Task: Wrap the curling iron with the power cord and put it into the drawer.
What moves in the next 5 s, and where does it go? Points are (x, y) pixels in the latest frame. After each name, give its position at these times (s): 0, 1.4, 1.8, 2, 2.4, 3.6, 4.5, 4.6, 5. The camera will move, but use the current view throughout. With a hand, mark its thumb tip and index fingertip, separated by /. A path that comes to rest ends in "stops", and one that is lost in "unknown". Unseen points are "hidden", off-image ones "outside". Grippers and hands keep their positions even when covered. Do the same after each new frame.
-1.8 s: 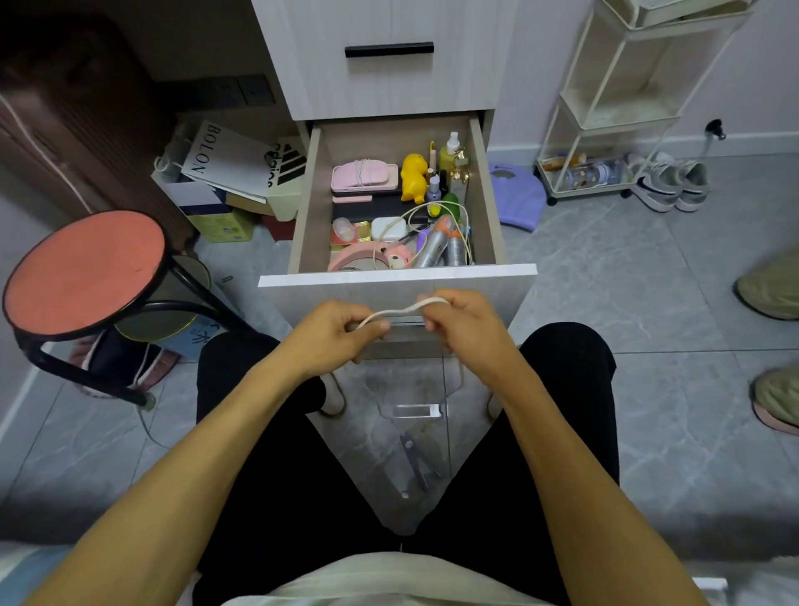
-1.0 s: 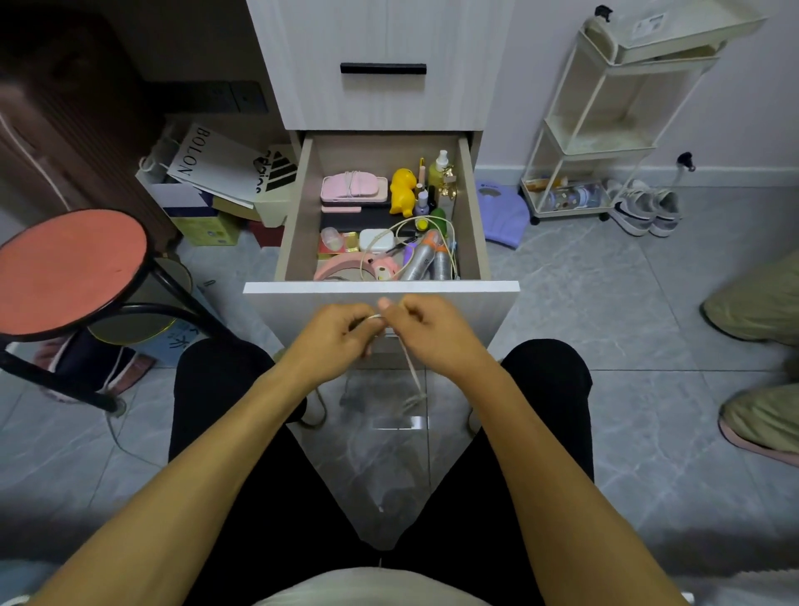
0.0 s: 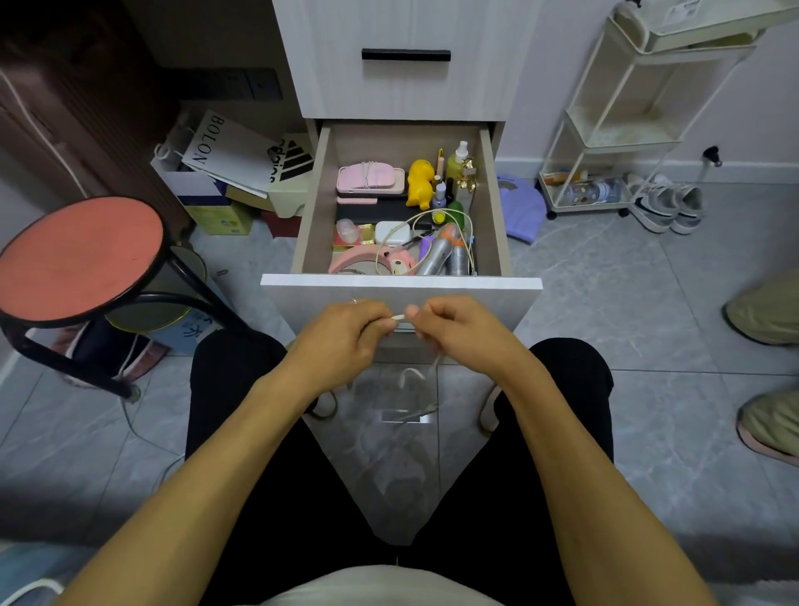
purple curling iron with white power cord: (412, 417) (379, 360) (387, 344) (391, 323) (417, 310) (399, 299) (370, 302) (370, 319) (382, 322)
left hand: (391, 319)/(387, 336) (386, 309)/(381, 328) (402, 306)/(397, 322) (397, 347)/(390, 335) (417, 330)/(396, 320) (395, 316)/(376, 305) (361, 311)/(357, 294) (356, 323)/(354, 313) (369, 342)/(377, 322)
right hand: (404, 303)/(419, 338) (441, 306)/(432, 325) (424, 281)/(425, 316) (461, 270)/(452, 305) (460, 290)/(450, 294) (423, 318)/(432, 326) (402, 321)/(421, 338) (403, 309)/(420, 318) (421, 309)/(418, 321)

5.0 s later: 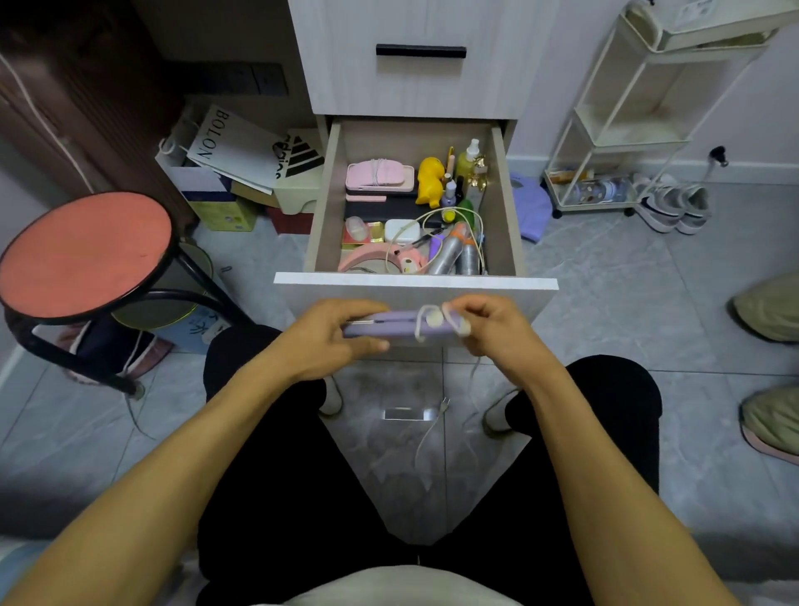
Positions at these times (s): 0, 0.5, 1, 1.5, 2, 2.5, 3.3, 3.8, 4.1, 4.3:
purple curling iron with white power cord: (402, 324) (402, 338) (405, 332) (403, 335) (393, 310) (397, 347) (397, 347) (398, 321) (385, 339) (404, 357)
left hand: (389, 343)/(397, 323) (387, 344)/(387, 324) (395, 353)/(400, 328) (387, 342)/(397, 322) (382, 330)/(386, 309) (379, 359)/(398, 333) (385, 349)/(401, 327) (392, 349)/(393, 314) (372, 349)/(379, 325) (386, 363)/(404, 339)
right hand: (440, 311)/(438, 323) (435, 329)/(442, 341) (439, 339)/(440, 353) (420, 317)/(434, 323) (410, 342)/(424, 365) (406, 326)/(427, 330) (405, 337)/(418, 338) (410, 343)/(415, 360) (404, 341)/(417, 353) (417, 321)/(420, 332)

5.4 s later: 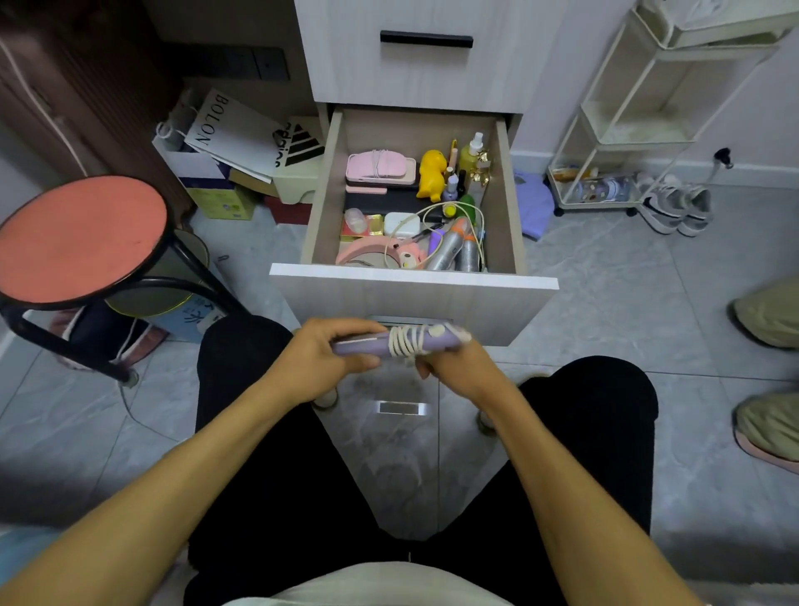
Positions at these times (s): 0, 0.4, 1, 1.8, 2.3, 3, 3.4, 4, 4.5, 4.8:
purple curling iron with white power cord: (397, 341) (387, 335) (394, 340) (391, 343) (381, 329) (392, 311) (392, 300) (408, 234) (402, 201) (393, 192)
left hand: (376, 361)/(389, 328) (379, 339)/(384, 327) (359, 349)/(375, 326) (355, 351)/(371, 327) (356, 336)/(365, 318) (362, 332)/(367, 313) (361, 310)/(369, 313) (385, 223)/(390, 232) (368, 194)/(360, 194) (366, 189)/(357, 197)
right hand: (417, 352)/(413, 364) (397, 348)/(409, 361) (406, 342)/(409, 343) (409, 317)/(408, 322) (387, 353)/(400, 359) (404, 316)/(393, 311) (415, 312)/(408, 312) (446, 193)/(437, 212) (426, 177)/(426, 185) (412, 183)/(413, 189)

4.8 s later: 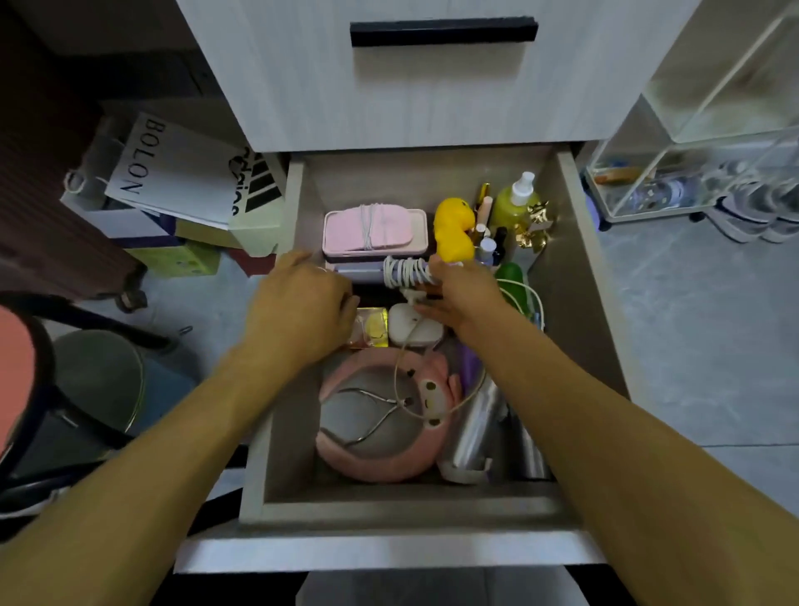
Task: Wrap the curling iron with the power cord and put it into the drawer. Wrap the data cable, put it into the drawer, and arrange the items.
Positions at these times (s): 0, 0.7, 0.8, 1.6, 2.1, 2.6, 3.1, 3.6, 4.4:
cream data cable: (462, 345) (462, 345) (462, 345) (471, 327) (479, 327) (485, 389) hidden hidden hidden
left hand: (352, 293)/(339, 300) (351, 287)/(338, 298) (348, 290)/(335, 300) (418, 352)/(397, 338) (408, 338)/(406, 344) (358, 341)/(379, 347) unknown
right hand: (425, 261)/(426, 271) (436, 293)/(433, 303) (431, 294)/(428, 304) (495, 387)/(473, 357) (513, 367)/(502, 363) (574, 376)/(558, 377) unknown

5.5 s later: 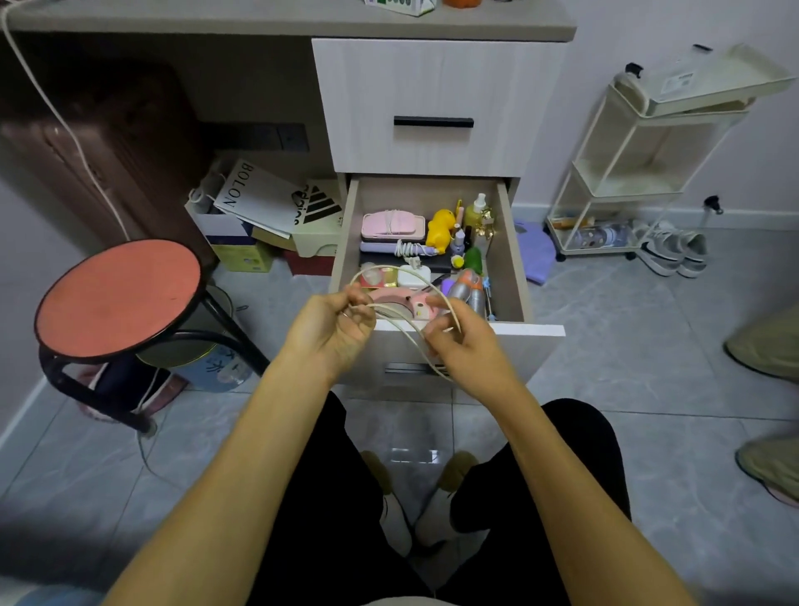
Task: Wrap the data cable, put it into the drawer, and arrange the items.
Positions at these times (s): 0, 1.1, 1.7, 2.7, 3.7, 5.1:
cream data cable: (406, 315) (400, 318) (394, 267) (422, 330) (415, 337) (429, 387)
left hand: (360, 298)/(367, 285) (340, 299)/(350, 304) (316, 241)/(323, 245) (404, 333)/(406, 347) (391, 320)/(393, 323) (414, 383)/(411, 345)
right hand: (429, 326)/(421, 298) (409, 321)/(422, 362) (407, 274)/(423, 306) (430, 339)/(427, 341) (460, 352)/(458, 368) (444, 354)/(432, 368)

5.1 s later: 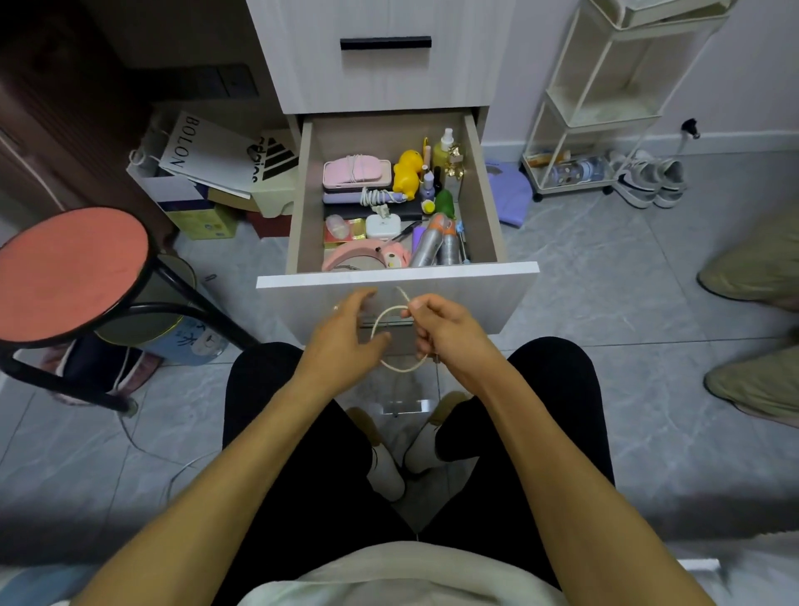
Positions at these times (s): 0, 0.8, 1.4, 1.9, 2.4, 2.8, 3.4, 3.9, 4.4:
cream data cable: (401, 337) (402, 333) (388, 297) (374, 320) (393, 339) (394, 345) (397, 338) (350, 317) (361, 335)
left hand: (385, 335)/(379, 297) (403, 293)/(398, 316) (370, 264)/(356, 284) (359, 285)/(339, 299) (389, 307)/(374, 330) (392, 311)/(387, 334) (380, 300)/(391, 322) (317, 285)/(331, 300) (342, 300)/(348, 318)
right hand: (413, 302)/(402, 318) (420, 303)/(412, 324) (392, 343)/(388, 338) (424, 312)/(422, 310) (412, 323)/(394, 316) (403, 333)/(391, 342) (400, 314)/(392, 308) (384, 369)/(383, 369) (396, 333)/(389, 341)

